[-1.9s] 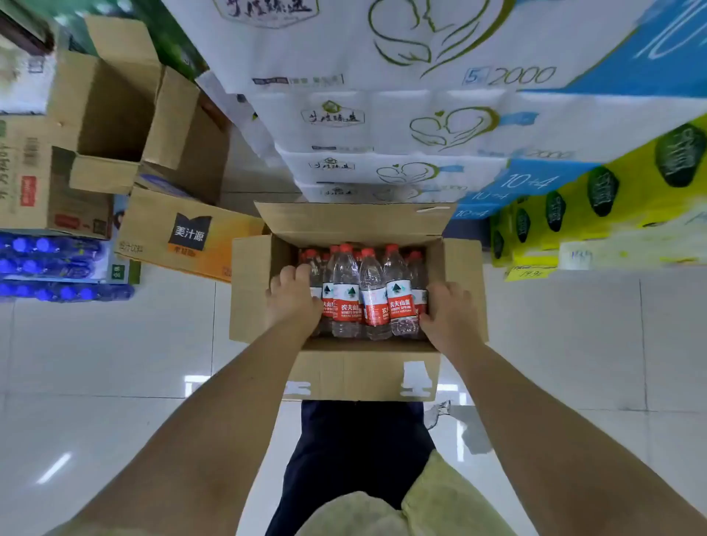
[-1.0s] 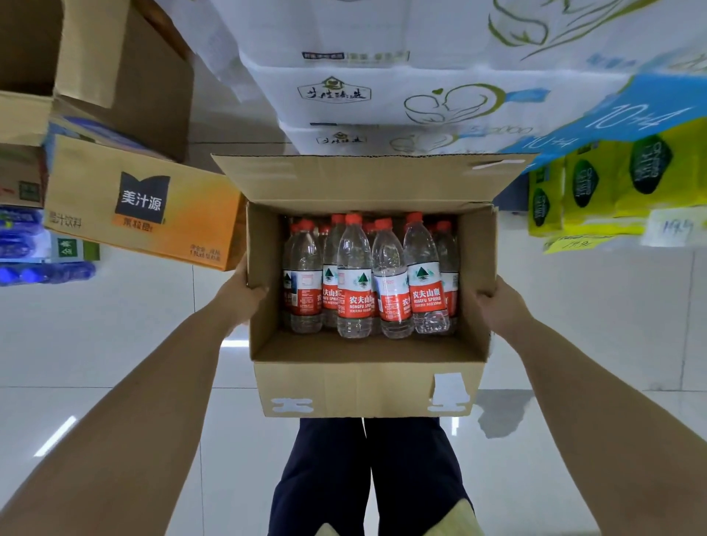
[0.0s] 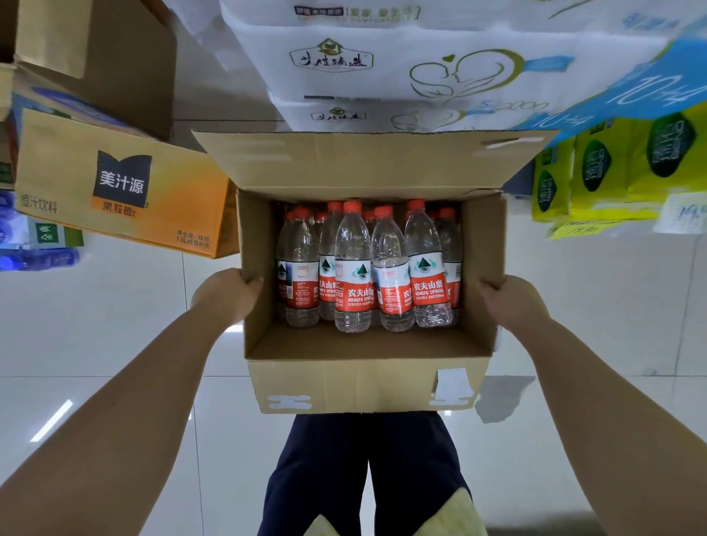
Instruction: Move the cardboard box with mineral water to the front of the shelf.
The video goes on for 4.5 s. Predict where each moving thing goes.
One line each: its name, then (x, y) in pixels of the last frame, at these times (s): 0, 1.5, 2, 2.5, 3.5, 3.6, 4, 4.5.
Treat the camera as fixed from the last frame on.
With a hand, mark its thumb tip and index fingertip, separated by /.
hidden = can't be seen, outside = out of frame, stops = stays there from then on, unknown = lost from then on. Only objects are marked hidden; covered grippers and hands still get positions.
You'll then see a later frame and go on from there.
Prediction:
open cardboard box: (371, 276) (200, 519) outside outside outside outside outside outside
left hand: (259, 271)/(249, 297) outside outside outside outside outside outside outside
right hand: (480, 278)/(486, 294) (482, 432)/(496, 434) (148, 485)/(162, 497) outside outside outside outside outside

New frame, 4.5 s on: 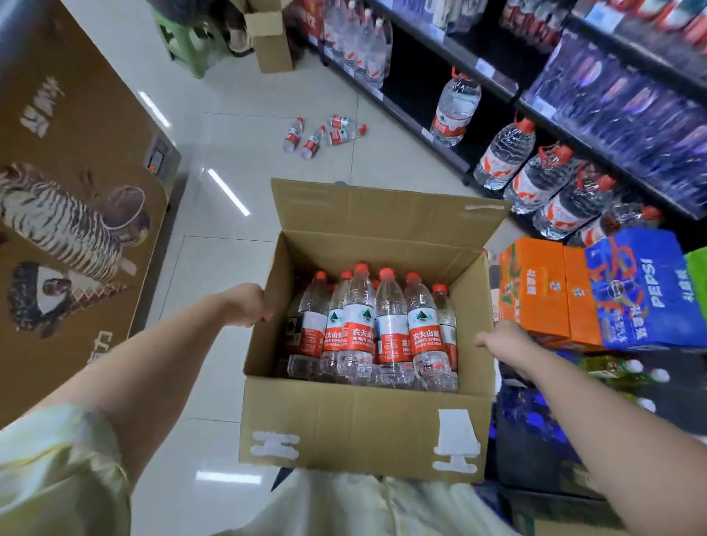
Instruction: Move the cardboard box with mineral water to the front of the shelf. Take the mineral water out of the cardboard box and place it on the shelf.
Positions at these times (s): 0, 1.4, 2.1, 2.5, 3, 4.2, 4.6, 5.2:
open cardboard box: (373, 326) (436, 19) (427, 27) (415, 87) (406, 143) (411, 146) stops
small red-capped water bottle: (358, 324) (358, 324) (358, 324) (358, 324) (358, 324) (358, 324) (403, 157) (399, 149)
small red-capped water bottle: (392, 328) (392, 328) (392, 328) (392, 328) (392, 328) (392, 328) (410, 164) (406, 164)
left hand: (267, 315)/(260, 321) (363, 10)/(358, 14) (385, 5)/(379, 8) (378, 66)/(374, 66) (376, 123)/(371, 125) (397, 133)/(394, 132) (405, 163)/(399, 151) (401, 156)/(395, 152)
right hand: (477, 342)/(490, 344) (499, 58)/(505, 54) (466, 68)/(466, 76) (448, 121)/(446, 128) (434, 172)/(433, 171) (428, 155)/(430, 156) (410, 160)/(420, 160) (405, 162)/(418, 160)

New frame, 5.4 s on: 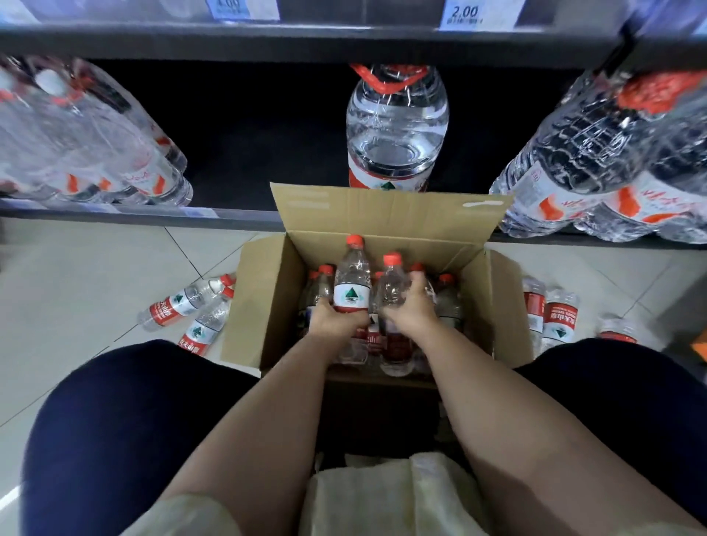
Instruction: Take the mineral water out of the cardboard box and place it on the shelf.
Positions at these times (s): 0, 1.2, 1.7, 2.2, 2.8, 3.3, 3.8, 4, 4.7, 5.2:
small red-capped water bottle: (352, 298) (614, 148) (400, 114) outside outside outside outside outside outside outside
small red-capped water bottle: (395, 315) outside (530, 143) outside outside outside outside outside outside outside
left hand: (369, 319)/(351, 309) (622, 163)/(562, 117) (471, 111)/(429, 108) outside outside outside outside outside outside outside
right hand: (372, 307)/(401, 278) outside/(706, 13) (505, 40)/(485, 78) outside outside outside outside outside outside outside

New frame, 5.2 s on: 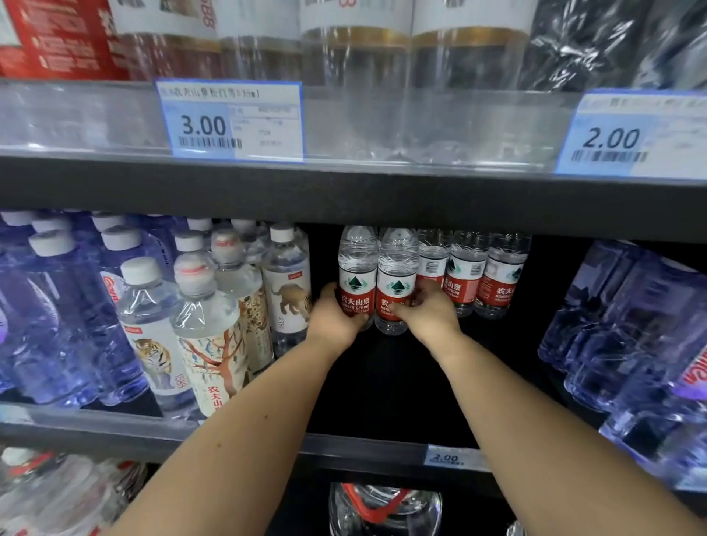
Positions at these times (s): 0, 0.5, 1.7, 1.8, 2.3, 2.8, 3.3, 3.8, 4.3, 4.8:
left hand: (366, 315)/(341, 289) (369, 350)/(373, 319) outside outside outside outside outside outside outside outside
right hand: (389, 306)/(408, 285) (426, 369)/(427, 330) outside outside outside outside outside outside outside outside

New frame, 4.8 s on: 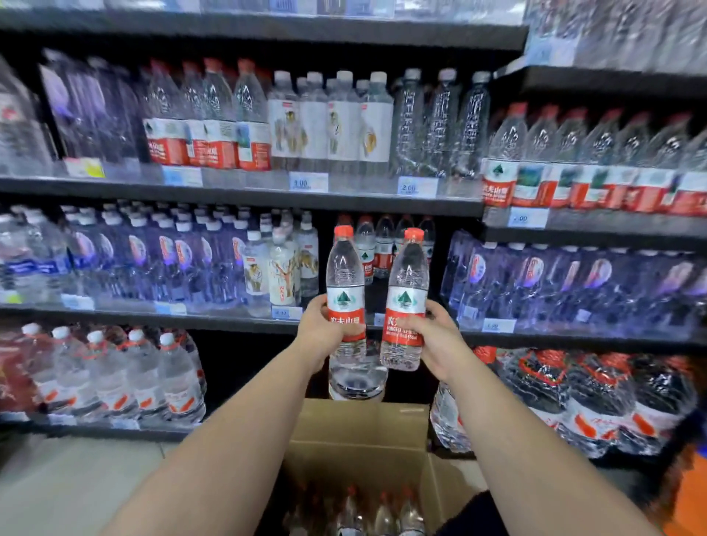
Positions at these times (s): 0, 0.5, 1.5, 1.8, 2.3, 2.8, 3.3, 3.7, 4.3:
small red-capped water bottle: (346, 296) (364, 259) (377, 268) (379, 267) (381, 261) (381, 256) stops
small red-capped water bottle: (407, 301) (403, 268) (408, 272) (405, 269) (403, 262) (403, 258) (403, 255) stops
left hand: (364, 328)/(336, 299) (375, 272)/(359, 256) (382, 293)/(368, 273) (384, 291)/(370, 275) (385, 280)/(370, 272) (380, 269)/(370, 270) (376, 278)/(375, 271) (364, 283)/(369, 271) (335, 471)/(338, 447)
right hand: (393, 326)/(411, 304) (395, 275)/(405, 265) (403, 292)/(411, 270) (400, 289)/(410, 267) (400, 276)/(412, 258) (399, 270)/(410, 259) (400, 277)/(404, 271) (390, 292)/(390, 277) (371, 470)/(376, 447)

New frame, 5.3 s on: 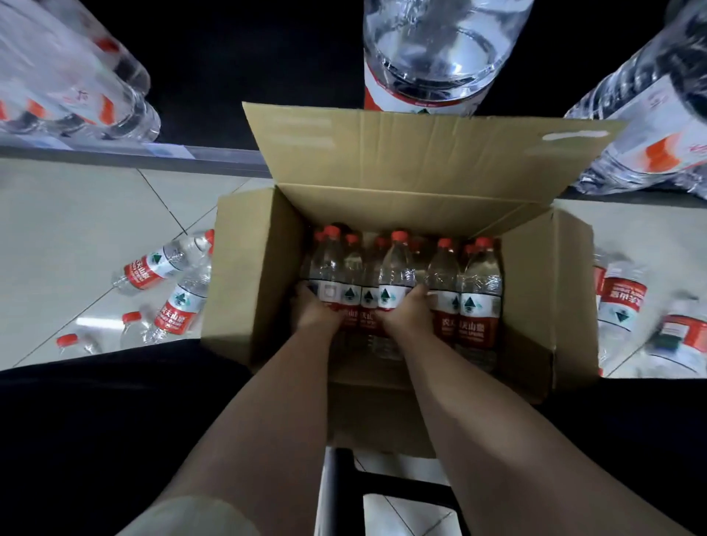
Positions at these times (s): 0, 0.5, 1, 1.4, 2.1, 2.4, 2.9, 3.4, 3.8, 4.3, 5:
small red-capped water bottle: (329, 282) (356, 290) (414, 271) hidden hidden hidden hidden outside outside outside outside
small red-capped water bottle: (394, 293) (418, 301) (625, 339) hidden hidden hidden hidden hidden hidden hidden hidden
left hand: (348, 308)/(309, 286) (387, 292)/(355, 289) (535, 323)/(420, 261) unknown
right hand: (367, 313)/(414, 283) (404, 298)/(427, 284) (506, 287)/(551, 245) unknown

